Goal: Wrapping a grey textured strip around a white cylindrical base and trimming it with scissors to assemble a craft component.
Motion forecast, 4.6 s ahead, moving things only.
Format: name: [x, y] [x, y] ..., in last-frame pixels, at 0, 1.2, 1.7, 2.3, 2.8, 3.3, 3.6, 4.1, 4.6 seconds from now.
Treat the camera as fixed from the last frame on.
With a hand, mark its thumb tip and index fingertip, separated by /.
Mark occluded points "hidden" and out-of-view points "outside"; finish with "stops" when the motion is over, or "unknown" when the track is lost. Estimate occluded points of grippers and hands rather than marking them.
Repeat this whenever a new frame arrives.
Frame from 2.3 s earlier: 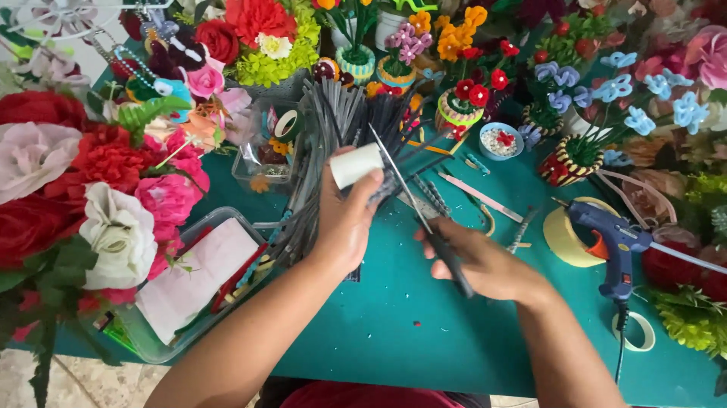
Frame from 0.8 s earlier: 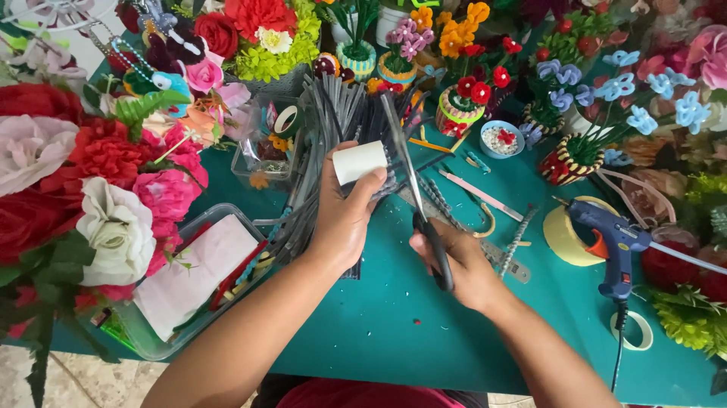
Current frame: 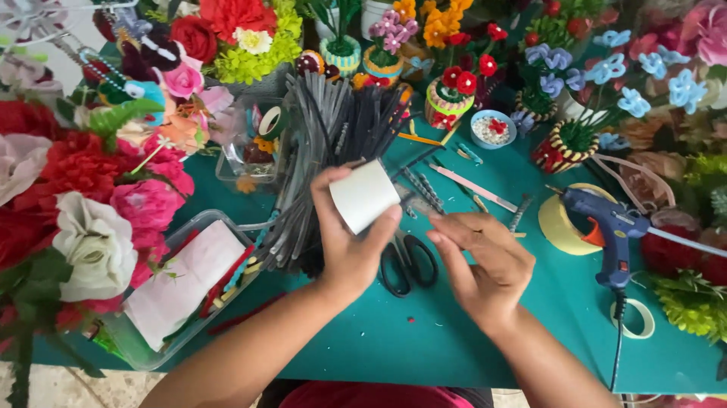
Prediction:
white cylindrical base with grey trim: [365, 196] [395, 187] [379, 172] [380, 178] [379, 180] [378, 181] [388, 195] [386, 181] [378, 180]
grey twisted pipe-cleaner strip: [425, 189] [425, 189] [425, 189] [451, 209] [450, 198] [440, 218] [442, 221] [429, 209] [414, 205]
grey twisted pipe-cleaner strip: [518, 215] [518, 215] [496, 261] [506, 206] stops
left hand: [405, 211]/[350, 177] [420, 219]/[384, 139] [396, 195]/[360, 146] [389, 189]/[372, 161] [389, 194]/[382, 159] [379, 193]/[383, 157] [393, 209]/[400, 161] [408, 213]/[393, 167] [395, 192]/[366, 154]
right hand: [427, 234]/[430, 224] [470, 198]/[464, 191] [517, 214]/[517, 215] [451, 207]/[447, 196] [451, 206]/[442, 199] [429, 220]/[421, 210] [426, 216]/[420, 208] [419, 211]/[416, 200] [431, 212]/[422, 198]

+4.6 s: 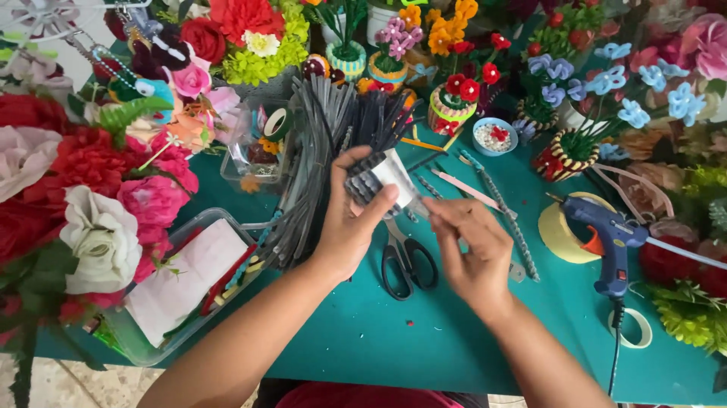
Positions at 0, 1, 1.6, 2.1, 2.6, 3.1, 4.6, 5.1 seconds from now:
white cylindrical base with grey trim: [382, 181] [388, 189] [419, 223] [415, 216] [394, 186] [356, 169] [335, 172] [338, 171]
black-handled scissors: [399, 244] [399, 244] [399, 244] [399, 244] [399, 244] [396, 238] [405, 217] [404, 215]
grey twisted pipe-cleaner strip: [418, 205] [412, 223] [434, 262] [428, 268] [421, 213] [439, 172] [407, 152] [400, 157]
left hand: [398, 193]/[370, 155] [413, 208]/[389, 173] [438, 252]/[420, 204] [432, 247]/[416, 202] [410, 202]/[381, 162] [374, 175]/[346, 142] [362, 173]/[327, 149] [366, 174]/[330, 147]
right hand: [433, 214]/[424, 200] [426, 219]/[424, 210] [441, 225]/[437, 211] [440, 231]/[433, 232] [419, 226]/[425, 227] [410, 242]/[405, 235] [402, 280]/[392, 245] [398, 275]/[395, 247]

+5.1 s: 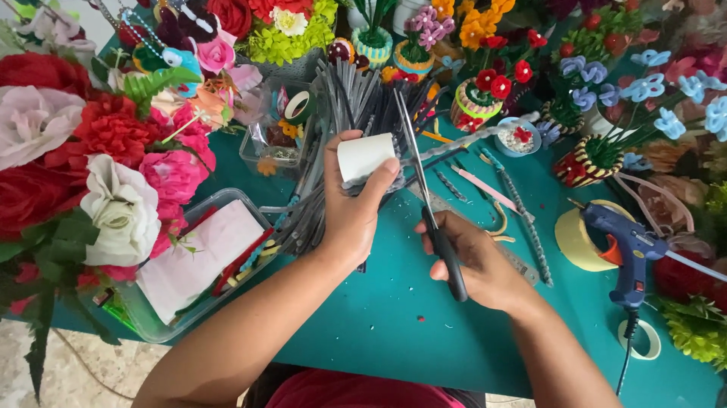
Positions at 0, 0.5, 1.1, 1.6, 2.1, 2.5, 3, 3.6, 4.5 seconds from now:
white cylindrical base with grey trim: [367, 160] [366, 157] [367, 159] [360, 158] [373, 173] [409, 218] [414, 240] [420, 223] [407, 165]
black-handled scissors: [428, 210] [427, 213] [424, 218] [433, 209] [425, 231] [434, 240] stops
grey twisted pipe-cleaner strip: [443, 150] [443, 155] [445, 156] [390, 170] hidden hidden hidden hidden hidden
left hand: [397, 165]/[361, 135] [394, 162]/[359, 133] [394, 164]/[358, 135] [386, 157]/[356, 135] [408, 179]/[367, 146] [453, 239]/[391, 200] [454, 257]/[405, 234] [459, 243]/[414, 209] [421, 181]/[382, 134]
right hand: [423, 271]/[417, 242] [414, 244]/[416, 251] [409, 246]/[411, 261] [409, 235]/[428, 251] [432, 263]/[451, 259] [451, 248]/[457, 238] [456, 254]/[462, 248] [459, 242]/[450, 233] [498, 184]/[488, 176]

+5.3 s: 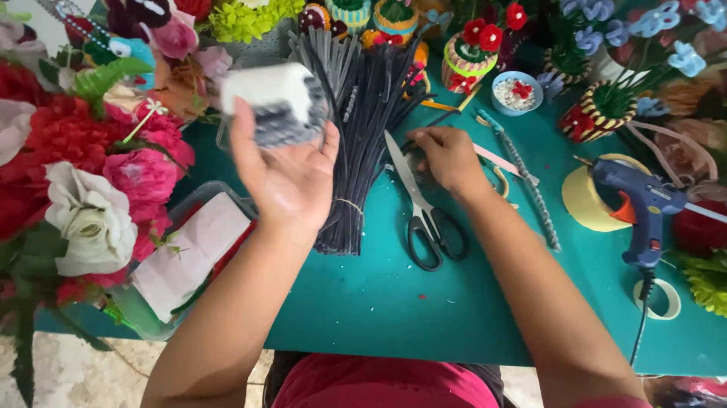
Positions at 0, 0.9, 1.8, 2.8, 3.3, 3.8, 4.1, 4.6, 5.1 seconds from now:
white cylindrical base with grey trim: [273, 104] [216, 95] [357, 186] [390, 136] [386, 136] [386, 137] [420, 169] [424, 171] [429, 173]
dark grey pipe cleaner: [425, 130] [434, 120] hidden [424, 153] [420, 156] [436, 179] [456, 221] [456, 229] [457, 221]
left hand: [230, 111]/[268, 94] [154, 112]/[218, 64] [348, 185]/[354, 164] [418, 147]/[398, 96] [411, 136]/[395, 97] [409, 145]/[391, 93] [459, 206]/[430, 114] [451, 204]/[428, 117] [455, 205]/[435, 125]
right hand: [419, 136]/[410, 134] [431, 116]/[438, 125] outside [446, 163]/[436, 147] [442, 163]/[426, 146] [449, 162]/[445, 150] [465, 182]/[465, 170] [459, 194]/[449, 179] [460, 199]/[451, 187]

